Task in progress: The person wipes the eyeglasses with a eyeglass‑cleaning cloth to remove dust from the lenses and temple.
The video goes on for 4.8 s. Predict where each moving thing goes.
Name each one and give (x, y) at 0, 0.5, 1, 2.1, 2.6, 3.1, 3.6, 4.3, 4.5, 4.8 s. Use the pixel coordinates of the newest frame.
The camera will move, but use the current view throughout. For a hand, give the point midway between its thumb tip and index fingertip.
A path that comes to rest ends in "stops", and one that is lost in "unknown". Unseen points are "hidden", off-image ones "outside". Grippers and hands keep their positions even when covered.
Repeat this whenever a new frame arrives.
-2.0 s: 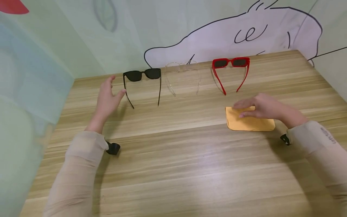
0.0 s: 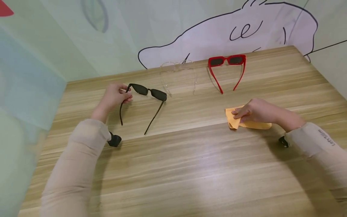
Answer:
black sunglasses: (149, 91) (165, 111) (176, 123) (187, 118) (193, 100) (163, 110) (179, 105) (177, 103) (178, 115) (179, 90)
orange cleaning cloth: (242, 121) (245, 120) (245, 120) (246, 120) (226, 93) (185, 98) (195, 103) (194, 109) (187, 99) (180, 114)
left hand: (125, 93) (142, 106) (154, 113) (166, 109) (164, 118) (170, 115) (165, 120) (160, 115) (168, 117) (162, 111)
right hand: (230, 121) (228, 117) (228, 117) (227, 117) (223, 89) (178, 106) (187, 111) (185, 114) (183, 108) (175, 119)

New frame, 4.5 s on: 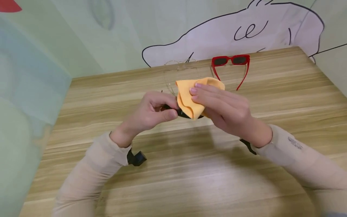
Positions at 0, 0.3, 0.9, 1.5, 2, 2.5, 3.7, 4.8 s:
black sunglasses: (182, 113) (183, 88) (163, 106) (181, 102) (181, 87) (175, 111) (184, 87) (180, 88)
orange cleaning cloth: (191, 97) (184, 112) (185, 100) (198, 92) (188, 110) (184, 96) (186, 109) (190, 107)
left hand: (172, 114) (166, 108) (170, 113) (166, 109) (162, 104) (167, 111) (165, 106) (159, 102)
right hand: (186, 105) (179, 117) (179, 108) (190, 101) (183, 116) (181, 103) (179, 114) (185, 114)

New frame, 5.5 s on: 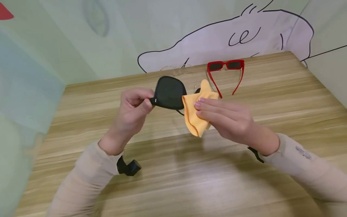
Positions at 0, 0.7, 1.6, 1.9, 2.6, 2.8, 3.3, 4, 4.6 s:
black sunglasses: (178, 98) (185, 106) (183, 111) (185, 113) (182, 114) (185, 115) (191, 116) (193, 113) (191, 113)
orange cleaning cloth: (196, 110) (210, 107) (202, 123) (203, 129) (203, 135) (198, 133) (210, 115) (206, 125) (209, 113)
left hand: (147, 102) (140, 106) (139, 101) (142, 104) (140, 105) (147, 110) (152, 112) (150, 107) (149, 107)
right hand: (193, 114) (206, 111) (197, 127) (198, 131) (199, 138) (195, 138) (203, 109) (201, 128) (205, 114)

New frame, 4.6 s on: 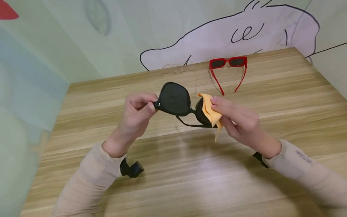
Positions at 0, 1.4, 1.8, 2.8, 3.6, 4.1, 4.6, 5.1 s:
black sunglasses: (192, 110) (193, 104) (198, 98) (198, 95) (201, 97) (200, 108) (199, 118) (188, 106)
orange cleaning cloth: (211, 111) (208, 117) (211, 103) (224, 111) (226, 113) (229, 119) (234, 125) (231, 94)
left hand: (151, 104) (152, 99) (158, 100) (168, 98) (162, 99) (176, 117) (170, 120) (161, 95)
right hand: (207, 112) (205, 119) (208, 107) (214, 101) (214, 101) (209, 109) (207, 115) (229, 82)

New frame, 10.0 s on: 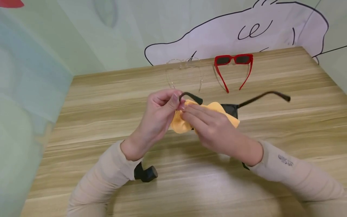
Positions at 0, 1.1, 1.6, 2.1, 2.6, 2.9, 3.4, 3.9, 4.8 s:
black sunglasses: (228, 110) (222, 106) (179, 105) (188, 101) (192, 100) (190, 105) (192, 105) (195, 106) (188, 106)
orange cleaning cloth: (183, 121) (181, 122) (193, 105) (205, 104) (206, 97) (200, 106) (204, 104) (207, 104) (204, 117)
left hand: (174, 97) (175, 98) (164, 87) (153, 85) (158, 90) (159, 92) (165, 96) (166, 98) (158, 95)
right hand: (180, 117) (179, 115) (193, 105) (204, 107) (203, 101) (197, 106) (201, 105) (205, 103) (197, 119)

